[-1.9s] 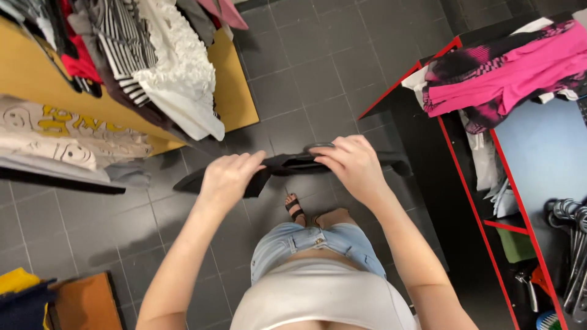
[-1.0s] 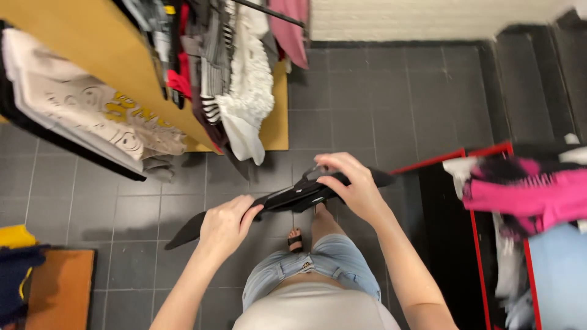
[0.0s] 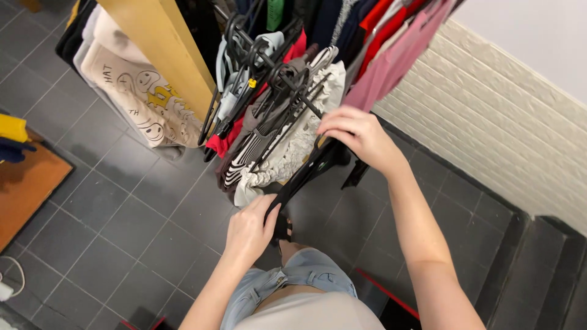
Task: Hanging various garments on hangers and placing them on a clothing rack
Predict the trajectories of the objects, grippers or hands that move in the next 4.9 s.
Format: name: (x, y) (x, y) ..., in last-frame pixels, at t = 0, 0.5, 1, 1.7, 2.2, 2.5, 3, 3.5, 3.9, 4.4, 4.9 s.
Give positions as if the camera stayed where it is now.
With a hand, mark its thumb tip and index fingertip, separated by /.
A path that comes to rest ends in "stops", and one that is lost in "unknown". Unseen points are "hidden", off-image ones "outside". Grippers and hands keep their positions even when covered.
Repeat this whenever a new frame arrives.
black top on a hanger: (305, 176) (300, 142) (295, 140) (291, 146) stops
left hand: (279, 206)/(278, 199) (290, 105)/(291, 99) (287, 100)/(287, 93) (285, 236)/(291, 234) (301, 305)/(305, 305) outside outside outside outside outside outside
right hand: (323, 133)/(317, 135) (300, 98)/(297, 93) (306, 81)/(301, 83) (398, 225)/(395, 224) outside outside outside outside outside outside outside

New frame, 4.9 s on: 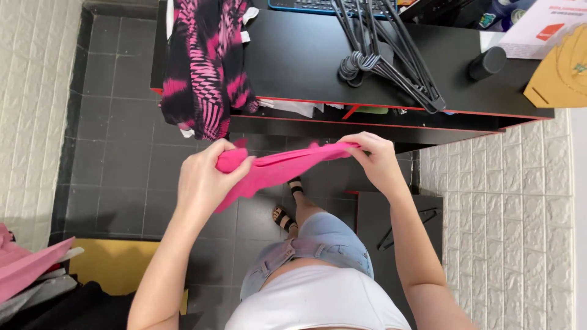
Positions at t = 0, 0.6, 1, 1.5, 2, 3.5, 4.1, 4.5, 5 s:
bright pink top: (280, 168) (298, 175) (314, 166) (301, 157) (305, 153) (291, 182) (273, 191) (294, 187) (288, 189)
black plastic hanger: hidden hidden hidden (397, 48) (428, 34) (333, 169) (296, 177) (277, 186) (285, 187)
left hand: (253, 162)/(236, 161) (276, 180)/(279, 178) (304, 169)/(308, 173) (304, 164)/(309, 166) (309, 160)/(320, 151) (305, 186)/(304, 169) (255, 201)/(258, 193) (241, 221)/(246, 223) (256, 212)/(258, 207)
right hand: (345, 146)/(338, 140) (356, 145)/(354, 147) (375, 109)/(373, 97) (380, 66)/(381, 41) (414, 47)/(428, 13) (327, 196)/(331, 184) (323, 163)/(316, 152) (358, 139)/(342, 136) (334, 162)/(339, 144)

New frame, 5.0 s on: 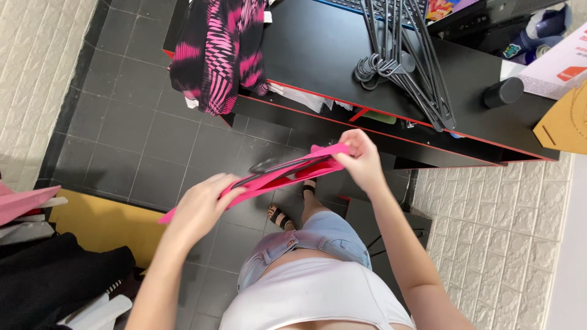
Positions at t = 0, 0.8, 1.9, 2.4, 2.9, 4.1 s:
bright pink top: (280, 177) (279, 164) (197, 254) (126, 249) (77, 238) (46, 279)
black plastic hanger: (275, 171) (269, 160) outside outside outside hidden
left hand: (241, 189)/(244, 186) (193, 199)/(198, 191) outside outside outside (108, 273)/(111, 264)
right hand: (330, 157)/(339, 141) (296, 146)/(294, 142) (4, 321)/(13, 320) outside outside (71, 170)/(71, 176)

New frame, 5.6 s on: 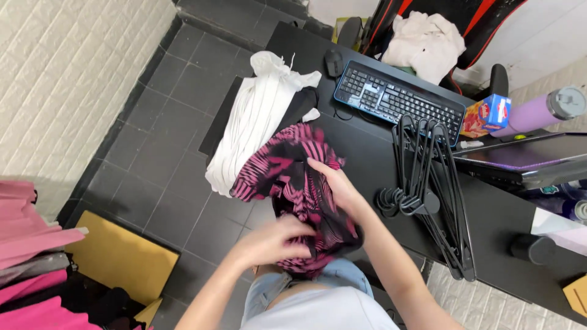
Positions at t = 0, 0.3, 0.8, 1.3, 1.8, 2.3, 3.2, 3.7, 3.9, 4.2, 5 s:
pink and black patterned garment: (298, 197) (289, 203) (282, 243) (280, 281) (250, 314) outside (316, 285) (322, 282) (286, 305) outside (304, 274)
left hand: (310, 243)/(312, 225) (285, 195)/(270, 159) (255, 229)/(246, 229) (235, 291)/(224, 306) outside/(247, 275) outside (212, 280)/(208, 273) (189, 299)/(180, 305) (205, 322)/(227, 303) (259, 319)/(274, 298) (177, 262)/(196, 252)
right hand: (304, 160)/(311, 179) (292, 233)/(280, 225) (333, 233)/(326, 240) (346, 255)/(337, 251) (249, 320)/(270, 304) outside/(331, 326) (437, 266)/(443, 265) (485, 257)/(483, 261) (385, 300)/(396, 291) outside (449, 310)/(437, 295)

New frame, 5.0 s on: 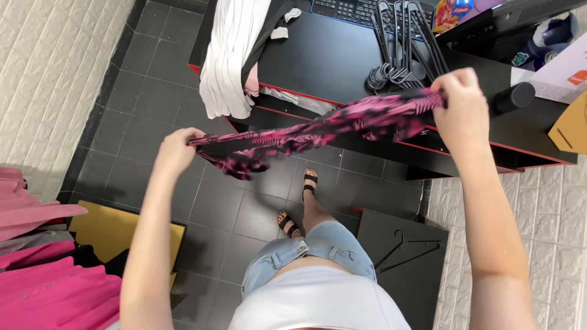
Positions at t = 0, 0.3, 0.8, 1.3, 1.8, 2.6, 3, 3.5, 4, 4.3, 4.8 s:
pink and black patterned garment: (312, 133) (303, 145) (300, 147) (331, 132) (351, 121) (334, 110) (326, 107) (309, 119) (285, 161) (275, 168) (262, 175)
black plastic hanger: hidden hidden hidden hidden (422, 67) (443, 51) (437, 39) (356, 80) (325, 117) (271, 121) (221, 145)
left hand: (188, 148)/(205, 140) (190, 141)/(206, 142) (204, 123)/(215, 116) (337, 158)/(333, 141) (349, 127)/(351, 130) (335, 110)/(338, 115) (334, 121)/(339, 108) (307, 128)/(311, 122) (279, 152)/(277, 142) (237, 169)/(229, 151) (196, 182)/(191, 183)
right hand: (447, 107)/(435, 94) (426, 107)/(421, 99) (419, 115)/(413, 108) (364, 130)/(359, 124) (407, 88)/(418, 59) (424, 60)/(437, 26) (415, 47)/(452, 25) (339, 113)/(359, 84) (300, 174)/(296, 155) (344, 138)/(342, 127) (369, 142)/(369, 132)

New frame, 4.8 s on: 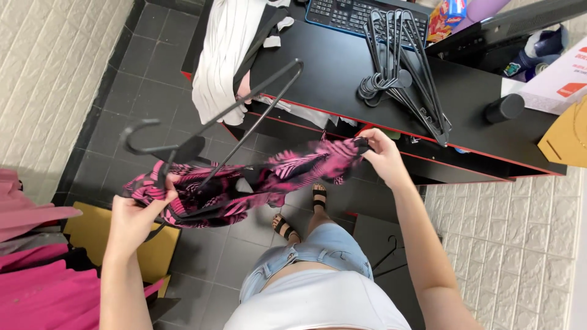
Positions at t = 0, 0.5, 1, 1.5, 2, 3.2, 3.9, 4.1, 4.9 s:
pink and black patterned garment: (248, 183) (256, 167) (266, 152) (285, 142) (307, 135) (281, 143) (281, 144) (282, 143) (295, 136)
black plastic hanger: (206, 154) (218, 144) (226, 127) (241, 129) (284, 127) (285, 129) (281, 127) (283, 127) (304, 122)
left hand: (180, 191)/(175, 192) (187, 182)/(185, 180) (197, 160)/(194, 170) (220, 167)/(221, 168) (247, 145)/(250, 163) (241, 147)/(248, 160) (240, 136)/(243, 157) (245, 137)/(246, 157) (261, 147)/(267, 157)
right hand: (357, 150)/(357, 140) (375, 128)/(363, 115) (376, 120)/(372, 104) (382, 97)/(376, 94) (372, 75)/(367, 67) (355, 90)/(354, 86) (353, 107)/(348, 101) (354, 103)/(347, 98) (367, 97)/(372, 102)

